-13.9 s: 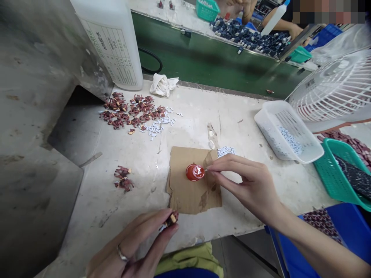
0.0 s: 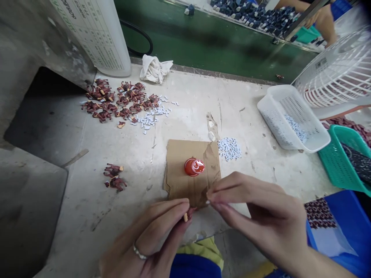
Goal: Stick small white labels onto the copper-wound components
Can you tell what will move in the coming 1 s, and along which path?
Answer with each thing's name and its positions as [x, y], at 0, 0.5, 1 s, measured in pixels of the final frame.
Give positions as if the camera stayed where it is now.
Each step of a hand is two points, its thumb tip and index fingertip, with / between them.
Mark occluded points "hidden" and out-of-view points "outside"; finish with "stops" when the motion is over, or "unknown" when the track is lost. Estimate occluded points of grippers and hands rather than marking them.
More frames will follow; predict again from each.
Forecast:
small white label: [208, 202] [201, 212] hidden
left hand: [179, 218]/[187, 209] [181, 216]/[194, 211] [184, 219]/[193, 215]
right hand: [217, 202]/[209, 206] [210, 218]/[201, 217] [211, 221]/[196, 215]

